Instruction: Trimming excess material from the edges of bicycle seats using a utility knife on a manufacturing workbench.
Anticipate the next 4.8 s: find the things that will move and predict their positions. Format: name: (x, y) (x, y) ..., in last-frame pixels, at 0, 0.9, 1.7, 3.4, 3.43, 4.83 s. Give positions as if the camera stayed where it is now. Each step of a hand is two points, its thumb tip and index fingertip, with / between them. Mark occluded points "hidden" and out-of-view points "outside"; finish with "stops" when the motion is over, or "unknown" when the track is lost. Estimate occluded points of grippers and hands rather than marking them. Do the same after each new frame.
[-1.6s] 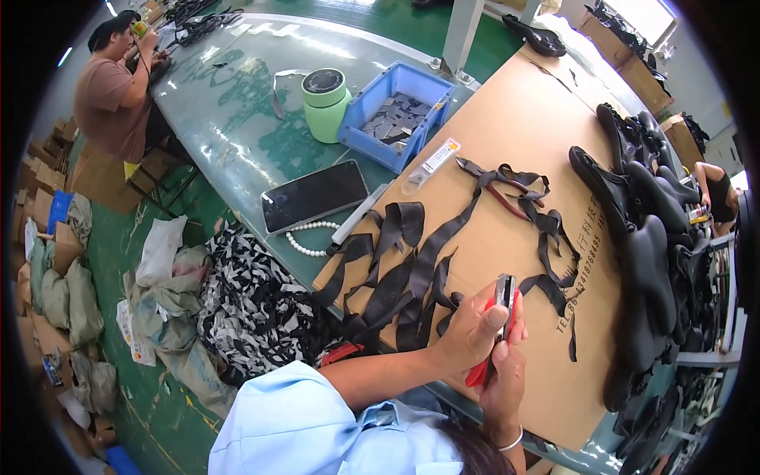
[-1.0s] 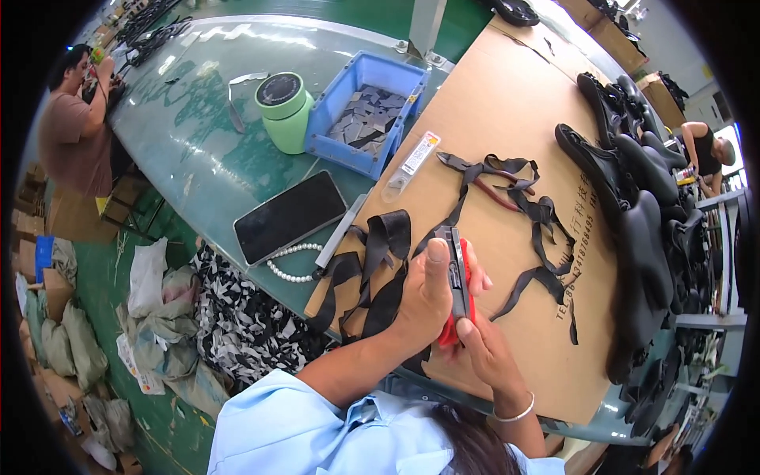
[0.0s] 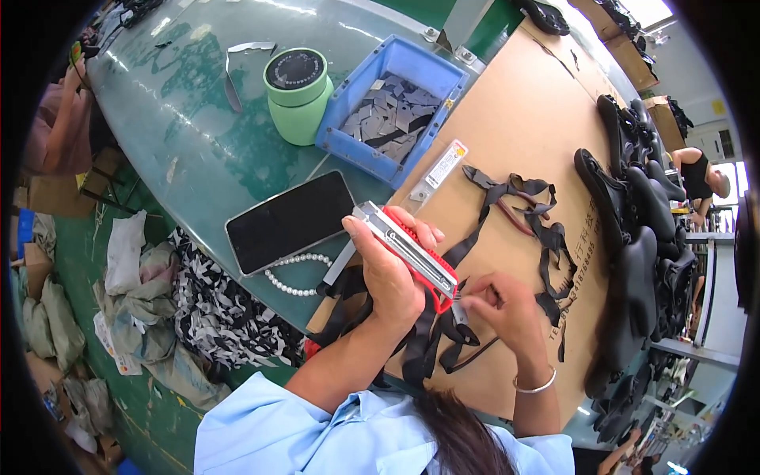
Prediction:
red utility knife: (407, 253) (449, 265) (443, 258) stops
clear plastic blade case: (340, 264) (340, 264) (441, 341) (326, 342) (329, 342) hidden
left hand: (336, 219)/(406, 227) (449, 224)/(446, 214) (446, 322)/(467, 305) (333, 370)/(317, 346) (336, 371)/(318, 345) (508, 376)/(506, 366)
right hand: (463, 305)/(475, 295) (526, 181)/(518, 179) (483, 335)/(472, 330) (512, 367)/(499, 373) (512, 367)/(499, 373) (492, 397)/(488, 393)

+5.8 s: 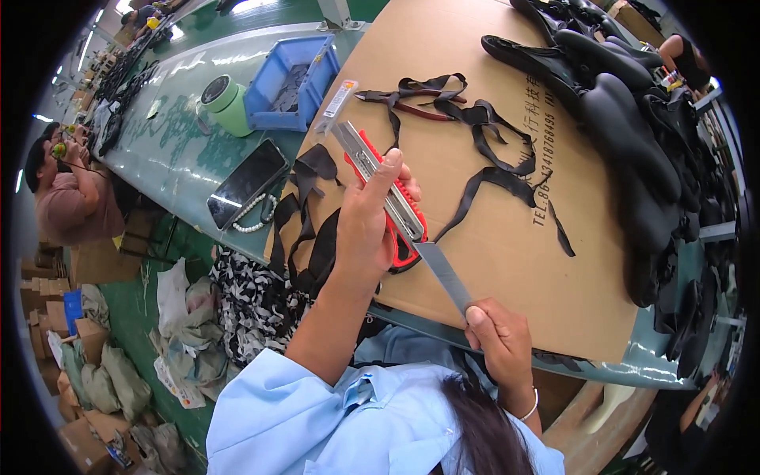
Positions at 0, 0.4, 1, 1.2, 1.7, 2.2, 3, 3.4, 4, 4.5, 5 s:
red utility knife: (386, 196) (424, 215) (556, 255) (622, 273) (637, 284) (607, 328) (555, 302) (542, 300) (540, 363) (561, 351) (544, 341)
steel snap-off blade: (446, 279) (453, 277) (563, 211) (644, 217) (667, 251) (632, 306) (549, 280) (535, 284) (534, 345) (564, 312) (525, 317)
black bicycle seat: (635, 131) (635, 131) (635, 131) (635, 131) (622, 136) (524, 246) (504, 224) (499, 222) (517, 244) (511, 236) (509, 231)
left hand: (390, 151)/(401, 170) (416, 170)/(445, 199) (559, 211)/(575, 238) (636, 224)/(632, 202) (627, 107)/(604, 102) (454, 194)/(492, 199) (525, 266)/(514, 265) (523, 267)/(512, 264) (533, 243)/(529, 239) (496, 286)/(505, 274) (507, 272)/(506, 268)
right hand: (474, 307)/(466, 327) (476, 311)/(463, 328) (552, 300)/(574, 244) (639, 308)/(618, 264) (643, 310)/(628, 284) (596, 329)/(600, 319) (549, 328)/(575, 287) (544, 334)/(562, 288) (539, 389)/(559, 339) (552, 381)/(573, 340) (544, 364)/(546, 332)

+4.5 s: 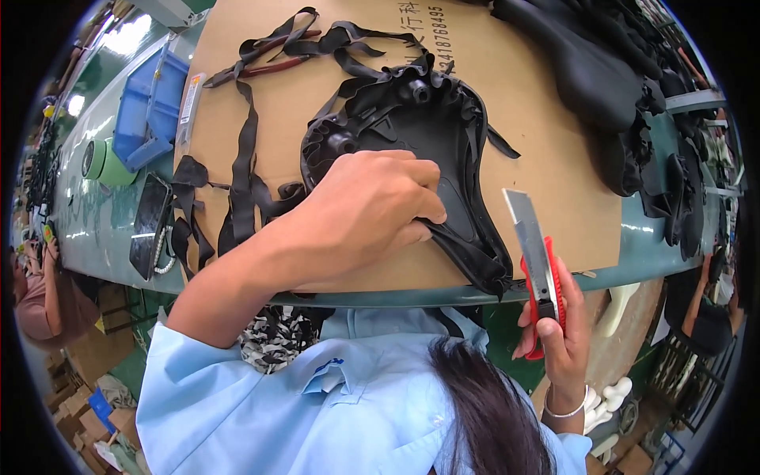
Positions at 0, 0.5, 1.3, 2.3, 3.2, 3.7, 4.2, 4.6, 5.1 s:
red utility knife: (540, 279) (514, 273) (551, 276) (503, 134) (485, 264) (540, 170) (502, 223) (506, 230) (517, 259)
steel snap-off blade: (528, 232) (479, 252) (535, 231) (484, 93) (475, 243) (514, 151) (498, 189) (494, 192) (498, 216)
black bicycle seat: (422, 160) (421, 154) (426, 168) (432, 185) (385, 187) (389, 155) (432, 147) (399, 187) (395, 175)
black cover material strip: hidden hidden hidden hidden hidden hidden (528, 41) (502, 90) (474, 141)
left hand: (421, 229)/(430, 210) (431, 207)/(429, 201) (493, 185)/(486, 175) (410, 186)/(402, 176) (363, 171)/(378, 163) (474, 127)/(462, 115) outside/(529, 1) (480, 148)/(463, 117) (494, 103)/(474, 113)
right hand: (537, 322)/(552, 261) (523, 300)/(509, 266) (560, 291)/(556, 241) (477, 150)/(487, 132) (507, 310)/(497, 251) (536, 185)/(524, 135) (499, 253)/(523, 198) (512, 256)/(519, 197) (525, 278)/(517, 224)

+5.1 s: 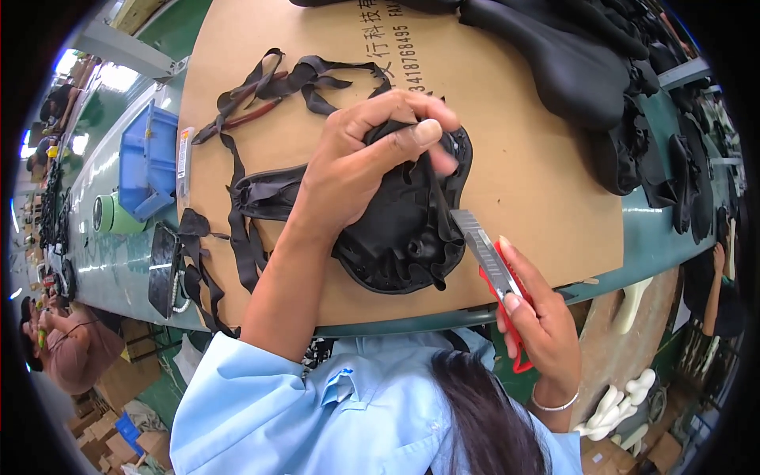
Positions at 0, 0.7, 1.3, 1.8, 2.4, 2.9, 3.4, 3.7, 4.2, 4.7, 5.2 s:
red utility knife: (501, 283) (506, 276) (490, 258) (480, 288) (489, 217) (515, 288) (557, 299) (510, 167) (511, 243) (480, 251) (550, 247)
steel snap-off blade: (477, 241) (498, 228) (469, 234) (472, 264) (455, 212) (502, 268) (578, 264) (516, 114) (490, 205) (462, 231) (540, 211)
black bicycle seat: (374, 211) (368, 195) (363, 204) (375, 203) (413, 297) (400, 296) (416, 295) (406, 242) (395, 240) (389, 249) (385, 245)
black cover material strip: (432, 178) hidden hidden (435, 181) (389, 217) (299, 160) (275, 173) (264, 180) stops
left hand: (443, 138)/(427, 149) (431, 211)/(417, 210) (432, 218)/(419, 216) (389, 145)/(392, 148) (359, 203)/(366, 220) (102, 96)/(117, 135) (253, 113)/(245, 109) (431, 235)/(405, 229) (435, 195)/(423, 197) (423, 205)/(417, 211) (276, 152)/(285, 143)
right hand: (510, 301)/(498, 246) (512, 290)/(515, 220) (498, 293)/(490, 224) (483, 315)/(496, 256) (507, 232)/(462, 195) (531, 332)/(519, 276) (508, 315)/(558, 265) (482, 186)/(517, 140) (513, 255)/(519, 202) (498, 274)/(485, 221) (514, 278)/(507, 241)

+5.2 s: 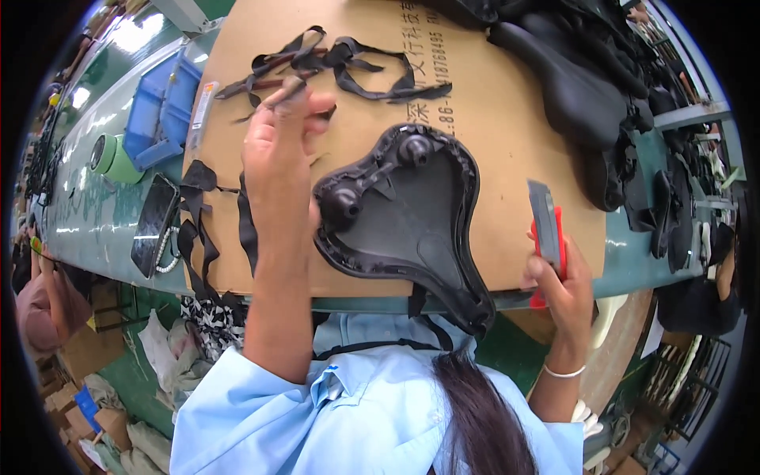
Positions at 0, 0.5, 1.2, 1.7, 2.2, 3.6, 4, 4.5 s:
red utility knife: (549, 246) (585, 199) (552, 240) (510, 248) (478, 214) (480, 284) (559, 288) (469, 304)
steel snap-off blade: (543, 214) (604, 173) (581, 221) (510, 216) (464, 197) (450, 257) (565, 244) (470, 256)
black bicycle seat: (410, 220) outside outside outside hidden hidden hidden hidden
black bicycle seat with green sticker: (457, 9) (457, 9) (465, 89) (420, 161) (404, 167) (403, 177) (416, 190) (430, 206)
left hand: (330, 114)/(334, 110) outside (418, 65)/(431, 54) (469, 190)/(437, 188) (439, 201)/(425, 204) (420, 223)/(420, 217) (469, 232)/(462, 223) (501, 204)/(491, 200)
right hand: (515, 270)/(511, 237) (572, 193)/(579, 183) (550, 229)/(556, 218) (494, 254)/(505, 241) (499, 245)/(488, 194) (490, 306)/(469, 264) (553, 296)/(571, 251) (476, 304)/(480, 261)

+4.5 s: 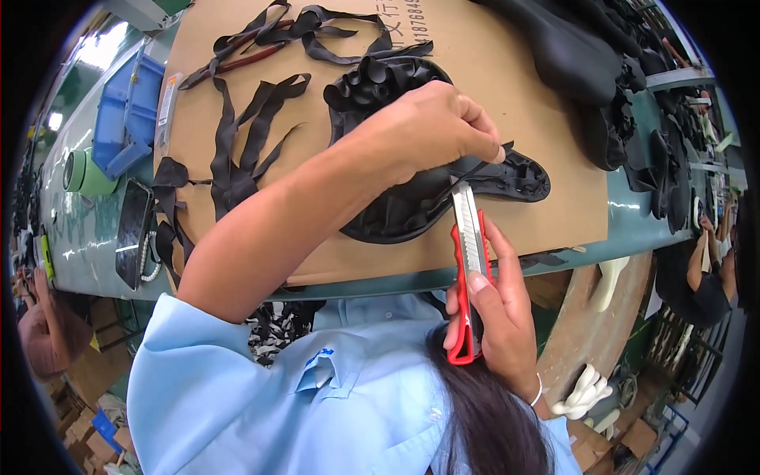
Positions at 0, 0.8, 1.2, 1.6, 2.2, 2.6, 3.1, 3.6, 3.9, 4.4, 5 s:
red utility knife: (470, 273) (477, 130) (522, 222) (480, 236) (479, 134) (483, 134) (478, 165) (474, 220) (483, 182) (463, 221) (500, 200)
steel snap-off blade: (467, 220) (456, 88) (504, 193) (466, 213) (455, 118) (466, 119) (460, 140) (456, 195) (460, 158) (449, 190) (475, 190)
black bicycle seat with green sticker: (416, 166) (383, 157) (376, 160) (366, 157) (346, 128) (342, 120) (355, 124) (385, 118) (343, 121) (350, 107) (393, 234)
black cover material strip: hidden hidden hidden hidden (418, 84) (424, 84) (430, 83) (416, 73) (408, 68) (395, 60) (388, 118)
left hand: (496, 160)/(484, 156) (427, 154)/(411, 156) (444, 195)/(424, 194) (427, 187)/(422, 186) (417, 60)/(421, 66) (437, 82)/(409, 68) (446, 58)/(427, 65) outside/(438, 8) (414, 108)/(409, 95) (366, 14)/(373, 16) (361, 6)/(365, 63)
right hand: (479, 273)/(477, 224) (463, 139)/(465, 125) (523, 243)/(529, 196) (508, 288)/(484, 220) (491, 165)/(470, 109) (497, 162)/(482, 104) (483, 184)/(482, 126) (484, 236)/(481, 181) (484, 192)/(466, 142) (470, 238)/(480, 182) (531, 226)/(493, 179)

